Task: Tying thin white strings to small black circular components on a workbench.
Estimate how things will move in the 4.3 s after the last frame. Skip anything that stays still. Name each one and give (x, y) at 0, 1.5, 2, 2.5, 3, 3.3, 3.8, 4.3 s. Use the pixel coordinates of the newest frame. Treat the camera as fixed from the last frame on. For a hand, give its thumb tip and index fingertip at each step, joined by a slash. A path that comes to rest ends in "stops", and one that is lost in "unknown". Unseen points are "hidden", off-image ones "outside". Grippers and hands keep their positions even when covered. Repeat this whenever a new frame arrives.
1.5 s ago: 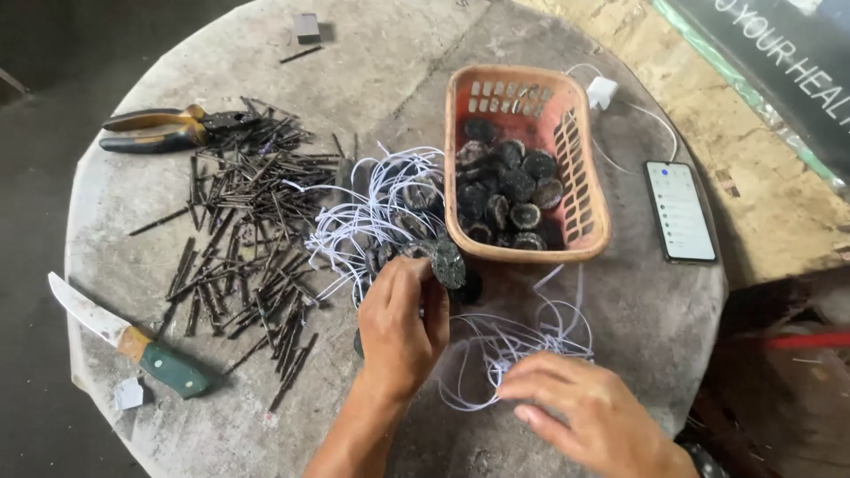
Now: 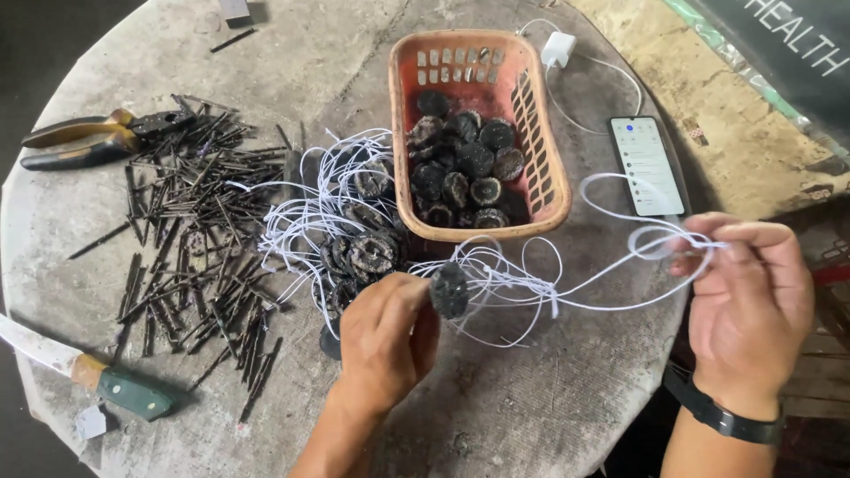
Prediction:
black round disc: (449, 289) (458, 277) (475, 294) (448, 287) (478, 292) (489, 270) (515, 243) (455, 291)
white string loop: (653, 239) (676, 293) (524, 307) (522, 278) (522, 287) (488, 289) (512, 265) (453, 309)
left hand: (432, 295)/(438, 290) (438, 295)/(434, 260) (452, 302)/(456, 305) (439, 302)/(446, 311) (467, 308)/(472, 320) (471, 311)/(480, 305) (477, 331)/(480, 307) (62, 295)/(65, 291)
right hand: (726, 243)/(720, 242) (796, 260)/(808, 265) (602, 223)/(602, 211) (611, 228)/(616, 223) (525, 313)/(531, 271) (495, 279)/(491, 258) (521, 251)/(518, 257) (461, 305)/(459, 279)

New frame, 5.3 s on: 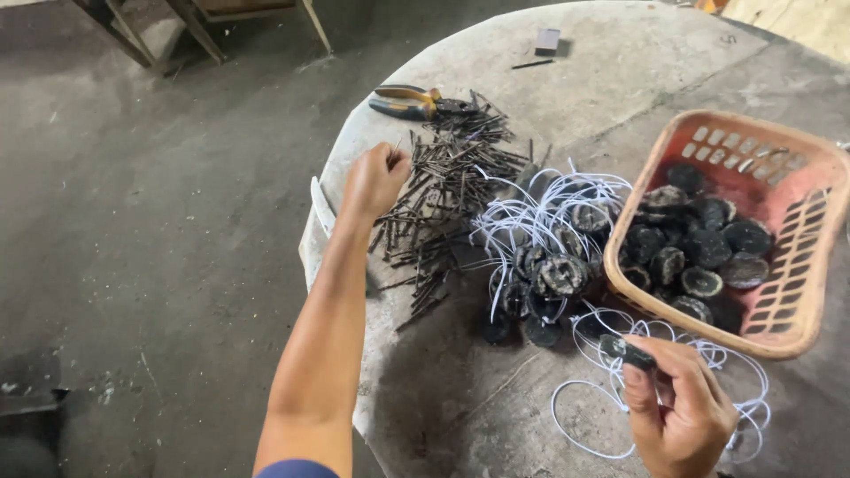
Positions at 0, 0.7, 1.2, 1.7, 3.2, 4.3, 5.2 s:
black round disc: (627, 352) (654, 330) (640, 330) (638, 326) (590, 302) hidden hidden
white string loop: (618, 366) (648, 343) (638, 341) (640, 337) (577, 301) hidden hidden
dark-handled hook tool: hidden (558, 286) (560, 289) (562, 291) (541, 346) hidden (577, 314)
thin dark stick: hidden (609, 312) (613, 319) (614, 319) (592, 302) hidden hidden
left hand: (407, 159)/(403, 170) (602, 310)/(607, 287) (605, 315)/(602, 313) (602, 312)/(592, 313) (576, 295)/(571, 299) (607, 224)/(598, 204) (605, 297)/(590, 295)
right hand: (634, 367)/(634, 344) (663, 344)/(667, 322) (652, 343)/(660, 317) (660, 339)/(668, 323) (723, 338)/(713, 298) (661, 369)/(657, 335) (593, 366)/(586, 356)

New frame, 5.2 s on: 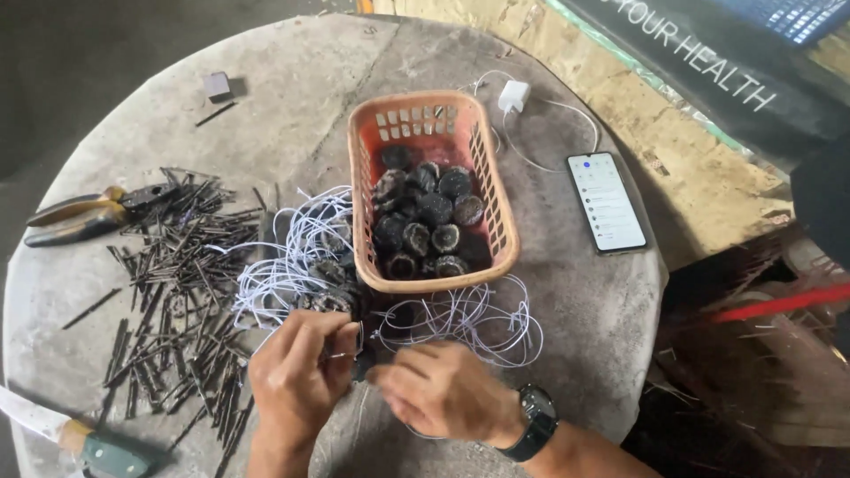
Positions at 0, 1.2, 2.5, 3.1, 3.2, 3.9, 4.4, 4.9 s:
dark-handled hook tool: (340, 355) (323, 346) (320, 354) (323, 340) (316, 341) (318, 354) (316, 358) (313, 360)
left hand: (351, 324)/(345, 326) (347, 311)/(340, 317) (328, 324)/(321, 331) (329, 323)/(315, 325) (319, 320)/(309, 325) (323, 327)/(315, 332) (316, 331)/(311, 340) (317, 333)/(312, 342)
right hand: (379, 390)/(374, 381) (354, 460)/(370, 462) outside/(342, 477) (430, 195)/(429, 187) (441, 178)/(436, 171) (396, 174)/(411, 163) (414, 176)/(398, 162) (417, 161)/(403, 149)

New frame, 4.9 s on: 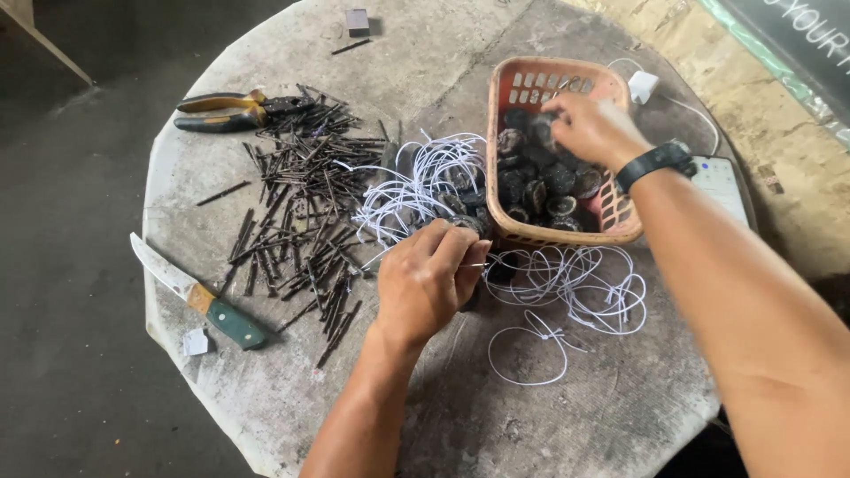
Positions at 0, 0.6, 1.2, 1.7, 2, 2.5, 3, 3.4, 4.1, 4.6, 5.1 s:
black round disc: (543, 130) (583, 128) (532, 220) (523, 237) (517, 237) (505, 238) (485, 235) (479, 234) (491, 230) (519, 246) (465, 220)
white string loop: (529, 351) (529, 351) (529, 351) (529, 351) (529, 351) (529, 351) (529, 351) (529, 351) (579, 277) (559, 239) (568, 240)
dark-handled hook tool: (470, 264) (476, 255) hidden hidden hidden hidden hidden hidden (483, 264) (505, 276) (469, 296)
left hand: (483, 239)/(469, 249) (487, 232)/(476, 239) (498, 247)/(503, 237) (497, 249)/(494, 244) (496, 251)/(497, 246) (493, 256)/(487, 261) (480, 249)/(479, 247) (473, 248)/(469, 254) (506, 256)/(495, 249) (539, 282)/(536, 285) (496, 253)/(499, 232)
right hand: (558, 122)/(541, 110) (585, 133)/(570, 116) (550, 236)/(540, 198) (541, 257)/(548, 230) (535, 266)/(534, 237) (520, 271)/(506, 244) (630, 233)/(615, 218) (573, 332)/(567, 314) (579, 246)/(570, 231) (588, 207)/(577, 210) (671, 214)/(681, 192)

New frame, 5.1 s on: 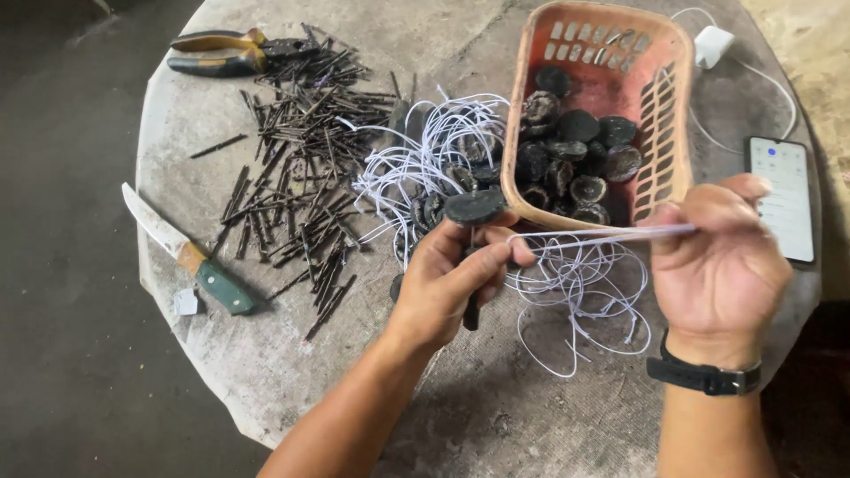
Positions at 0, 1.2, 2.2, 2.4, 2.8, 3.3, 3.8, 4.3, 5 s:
black round disc: (475, 206) (541, 269) (546, 266) (549, 261) (555, 252) (610, 258) (603, 226) (602, 232) (600, 235)
white string loop: (598, 235) (569, 269) (583, 276) (587, 277) (559, 272) (600, 283) (608, 252) (608, 257) (614, 260)
left hand: (507, 249)/(515, 223) (524, 277)/(519, 284) (527, 280)/(521, 293) (530, 276)/(525, 280) (531, 298)/(531, 287) (559, 332)/(573, 342) (251, 200)/(267, 194) (282, 185)/(277, 195) (312, 152)/(313, 125)
right hand: (733, 219)/(753, 194) (590, 262)/(580, 282) (548, 298)/(550, 243) (550, 281)/(550, 245) (572, 258)/(557, 244) (629, 265)/(610, 242) (625, 228)/(611, 208) (619, 240)/(604, 217) (621, 243)/(600, 219)

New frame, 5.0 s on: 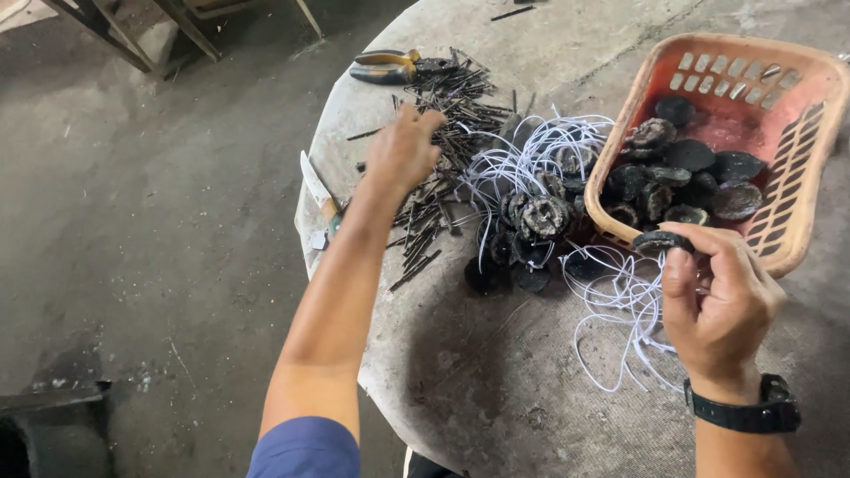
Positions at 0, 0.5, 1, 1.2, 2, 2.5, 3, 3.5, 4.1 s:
black round disc: (661, 243) (663, 244) (676, 243) (696, 245) (649, 232) (628, 250) (630, 248) (625, 254) (555, 197)
white string loop: (661, 262) (663, 262) (676, 260) (704, 260) (652, 245) (638, 256) (634, 260) (631, 265) (617, 232)
thin dark stick: hidden hidden (449, 101) (499, 149) (613, 230) (610, 240) (615, 247) (623, 256) (553, 197)
left hand: (429, 143)/(436, 123) (437, 113)/(438, 123) (447, 96)/(450, 95) (493, 129)/(498, 111) (590, 225)/(586, 225) (593, 230)/(588, 235) (606, 248)/(581, 245) (609, 258)/(593, 263) (534, 199)/(538, 209)
right hand: (678, 251)/(668, 231) (677, 250)/(669, 233) (697, 247)/(681, 231) (725, 246)/(717, 222) (653, 253)/(669, 210) (648, 259)/(659, 232) (650, 266)/(651, 225) (645, 266)/(638, 234) (656, 266)/(649, 249)

